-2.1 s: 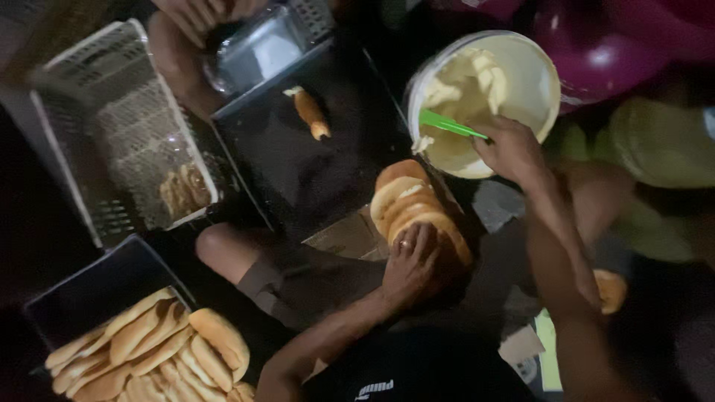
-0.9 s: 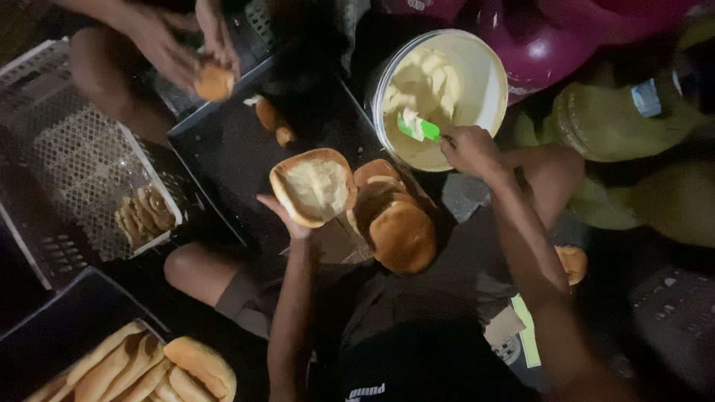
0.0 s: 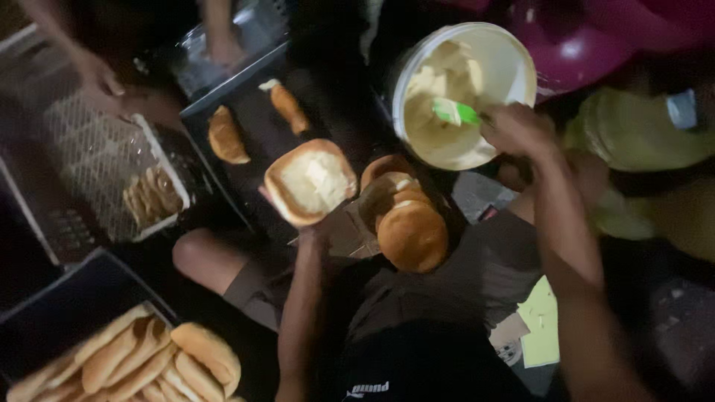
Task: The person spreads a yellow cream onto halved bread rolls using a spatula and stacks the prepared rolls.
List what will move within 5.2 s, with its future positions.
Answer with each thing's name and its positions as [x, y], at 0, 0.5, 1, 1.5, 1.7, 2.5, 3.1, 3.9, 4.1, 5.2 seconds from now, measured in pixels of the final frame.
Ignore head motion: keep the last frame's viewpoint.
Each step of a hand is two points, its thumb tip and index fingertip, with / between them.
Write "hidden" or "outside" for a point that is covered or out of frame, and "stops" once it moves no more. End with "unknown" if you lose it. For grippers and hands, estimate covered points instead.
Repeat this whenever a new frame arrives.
green spatula: [458, 113] [431, 127] [402, 142] [337, 179] [346, 173] [418, 126] [458, 106] [424, 121] [434, 123] [391, 145]
halved bread roll: [311, 182] [291, 244] [312, 190] [307, 190] [299, 179] [295, 146] [285, 107] stops
halved bread roll: [412, 236] [412, 236] [412, 236] [412, 236] [412, 236] [412, 236] [412, 236] [397, 219] [352, 177] [293, 165]
left hand: [274, 182]/[301, 155] [292, 199]/[309, 174] [263, 177]/[304, 158] [278, 171]/[301, 163] [298, 170]/[304, 158] [303, 153]/[300, 151] [418, 239]/[403, 215] [389, 237]/[403, 190] [369, 193]/[356, 172] [290, 159]/[292, 147]
right hand: [484, 128]/[481, 121] [431, 123]/[437, 120] [433, 148]/[421, 137] [360, 166]/[342, 160] [390, 166]/[353, 152] [446, 136]/[438, 115] [484, 123]/[482, 116] [439, 123]/[436, 126] [461, 129]/[452, 125] [418, 155]/[419, 139]

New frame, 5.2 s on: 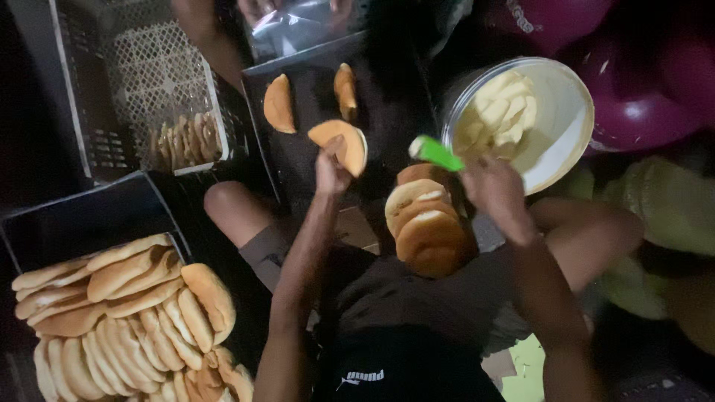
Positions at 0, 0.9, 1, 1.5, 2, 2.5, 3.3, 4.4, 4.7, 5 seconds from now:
green spatula: [438, 154] [474, 152] [485, 153] [493, 127] [463, 133] [448, 161] [381, 169] [469, 158] [502, 151] [495, 150]
halved bread roll: [340, 145] [343, 100] [343, 100] [343, 100] [343, 100] [343, 100] [343, 100] [343, 100] [343, 100] [363, 72]
halved bread roll: [431, 243] [431, 243] [431, 243] [431, 243] [449, 265] [366, 174] [350, 175] [336, 154] [319, 106] [361, 63]
left hand: [338, 139]/[343, 129] [355, 148]/[336, 128] [385, 170]/[368, 145] [423, 252]/[420, 227] [434, 274]/[435, 248] [318, 156]/[360, 144] [345, 142]/[361, 144] [333, 152]/[325, 142] [326, 102]/[309, 95] [365, 71]/[340, 64]
right hand: [462, 171]/[467, 156] [492, 170]/[496, 153] [501, 174]/[503, 159] [511, 148]/[516, 129] [466, 143]/[463, 145] [473, 175]/[468, 169] [422, 168]/[391, 155] [498, 183]/[492, 156] [527, 179]/[527, 150] [521, 178]/[519, 152]

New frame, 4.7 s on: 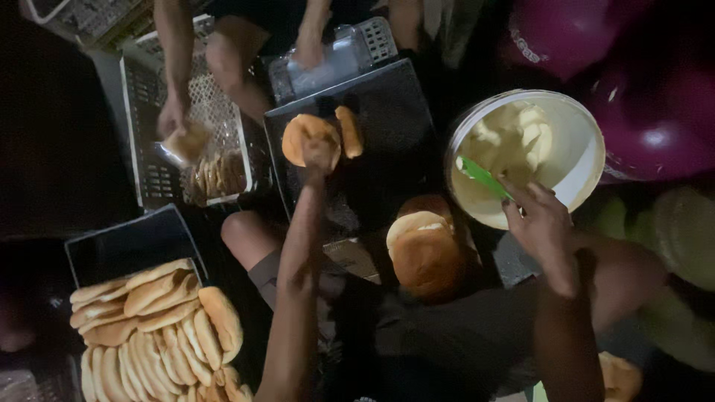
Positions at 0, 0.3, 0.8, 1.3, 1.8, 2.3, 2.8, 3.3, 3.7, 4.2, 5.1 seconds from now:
green spatula: [479, 175] [477, 174] [467, 167] [492, 166] [467, 206] [505, 135] [478, 149] [415, 191] [370, 199] [452, 176] [499, 187]
halved bread roll: [350, 132] [359, 106] [393, 81] [398, 91] stops
halved bread roll: [309, 140] [342, 102] [378, 73] [348, 87] [348, 87] [348, 87] [348, 87] [348, 87] hidden hidden hidden
halved bread roll: [428, 264] [428, 264] [428, 264] [428, 264] [385, 227] [340, 222] [345, 211] [354, 213] [313, 204] [292, 166] [408, 108]
left hand: [326, 134]/[313, 128] [360, 105]/[339, 100] [400, 99]/[363, 86] [434, 254]/[441, 226] [385, 232]/[388, 203] [312, 228]/[346, 206] [329, 198]/[356, 198] [351, 179]/[377, 174] [330, 173]/[355, 172] [326, 163]/[322, 150] [424, 218]/[420, 198]
right hand: [506, 203]/[502, 174] [505, 201]/[501, 175] [492, 190]/[493, 169] [501, 184]/[505, 168] [478, 230]/[472, 233] [498, 155]/[498, 141] [491, 166]/[490, 164] [434, 200]/[428, 182] [409, 200]/[381, 183] [476, 200]/[468, 177] [518, 212]/[520, 190]

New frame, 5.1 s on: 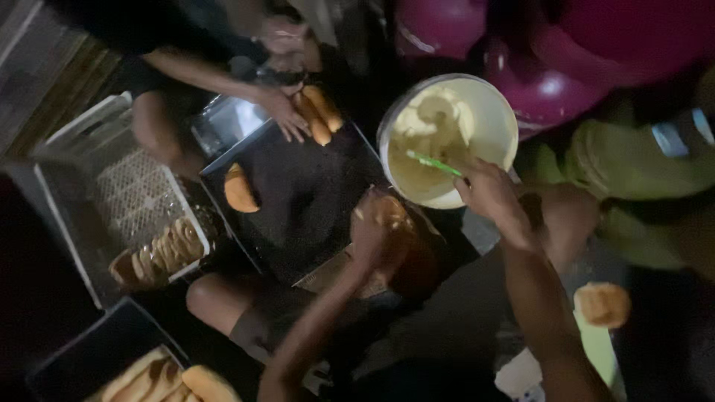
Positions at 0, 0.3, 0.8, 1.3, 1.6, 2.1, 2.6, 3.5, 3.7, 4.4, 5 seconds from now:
green spatula: [433, 164] [415, 134] [399, 147] [371, 183] [323, 226] [362, 197] [398, 174] [417, 129] [407, 141] [359, 201] [331, 223]
halved bread roll: [404, 246] [399, 252] [351, 280] [316, 225] [306, 225] [287, 206] [310, 193] [319, 128] stops
halved bread roll: hidden hidden [400, 249] [400, 249] [400, 249] [400, 249] [400, 249] [400, 249] [411, 276] [319, 229] [291, 216]
left hand: [383, 214]/[374, 197] [424, 265]/[423, 237] [339, 263]/[347, 254] [284, 210]/[312, 198] [290, 203]/[311, 199] [284, 206]/[295, 197] [319, 202]/[317, 197] [418, 251]/[420, 223] [419, 286]/[425, 260] [294, 214]/[324, 202] [301, 211]/[307, 201]
right hand: [457, 180]/[452, 161] [439, 152]/[442, 144] [408, 163]/[406, 161] [390, 194]/[387, 185] [359, 224]/[327, 209] [396, 205]/[383, 192] [427, 183]/[420, 166] [434, 145]/[436, 138] [416, 149]/[420, 148] [383, 206]/[370, 198] [366, 216]/[339, 210]

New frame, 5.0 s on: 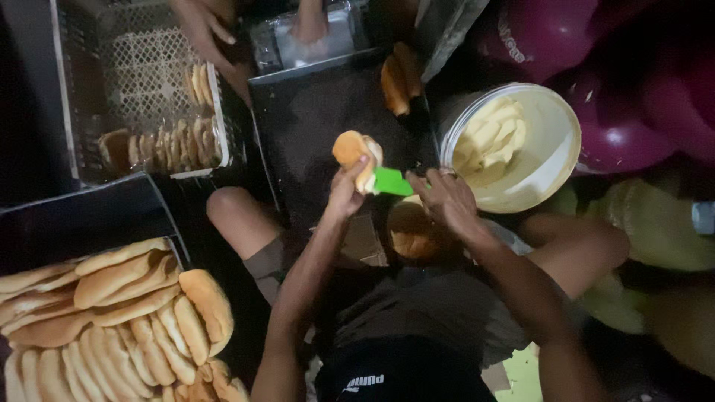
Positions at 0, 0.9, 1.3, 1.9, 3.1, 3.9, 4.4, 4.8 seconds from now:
green spatula: [391, 182] [487, 170] [520, 172] hidden [417, 176] [442, 177] [479, 162] [497, 163]
halved bread roll: [357, 159] [373, 107] [413, 102] [413, 102] [413, 102] hidden hidden hidden
halved bread roll: [420, 229] [420, 229] [420, 229] [441, 231] [384, 193] [366, 162] [372, 142] [358, 9]
left hand: [363, 159]/[367, 152] [372, 119]/[360, 109] [437, 233]/[437, 200] [428, 261]/[433, 237] [357, 164]/[382, 159] [350, 157]/[353, 147] [350, 136]/[344, 133] [414, 151]/[399, 124]
right hand: [427, 189]/[407, 173] [511, 192]/[509, 173] [531, 194]/[535, 186] [480, 173]/[479, 168] [435, 187]/[437, 182] [475, 193]/[462, 175] [507, 190]/[506, 167] [519, 181]/[518, 164]

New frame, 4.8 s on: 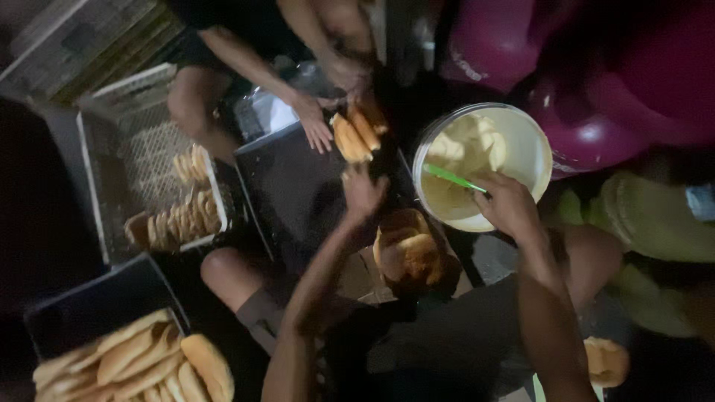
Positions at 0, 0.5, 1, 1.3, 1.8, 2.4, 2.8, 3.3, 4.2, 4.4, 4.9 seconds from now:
green spatula: [450, 178] [454, 179] [456, 179] [414, 186] [339, 201] [358, 198] [398, 199] [433, 183] [457, 172] [456, 177] [454, 190]
halved bread roll: [409, 260] [407, 259] [369, 232] [315, 202] [317, 219] [316, 207] [302, 199] [320, 186] [354, 133] stops
halved bread roll: hidden hidden hidden [396, 258] [396, 258] [396, 258] [396, 258] [396, 258] [397, 261] [396, 283] [352, 244]
left hand: [383, 180]/[363, 158] [418, 282]/[423, 255] [361, 224]/[385, 219] [287, 208]/[325, 178] [282, 207]/[318, 186] [323, 205]/[336, 196] [309, 196]/[313, 186] [329, 196]/[324, 189] [416, 273]/[419, 249] [414, 299]/[421, 271] [319, 226]/[357, 222]
right hand: [473, 190]/[471, 174] [466, 181]/[469, 171] [477, 179]/[478, 178] [435, 195]/[434, 186] [379, 203]/[349, 181] [383, 214]/[365, 183] [429, 212]/[417, 192] [460, 202]/[452, 181] [483, 184]/[479, 177] [461, 184]/[468, 178] [474, 198]/[465, 188]

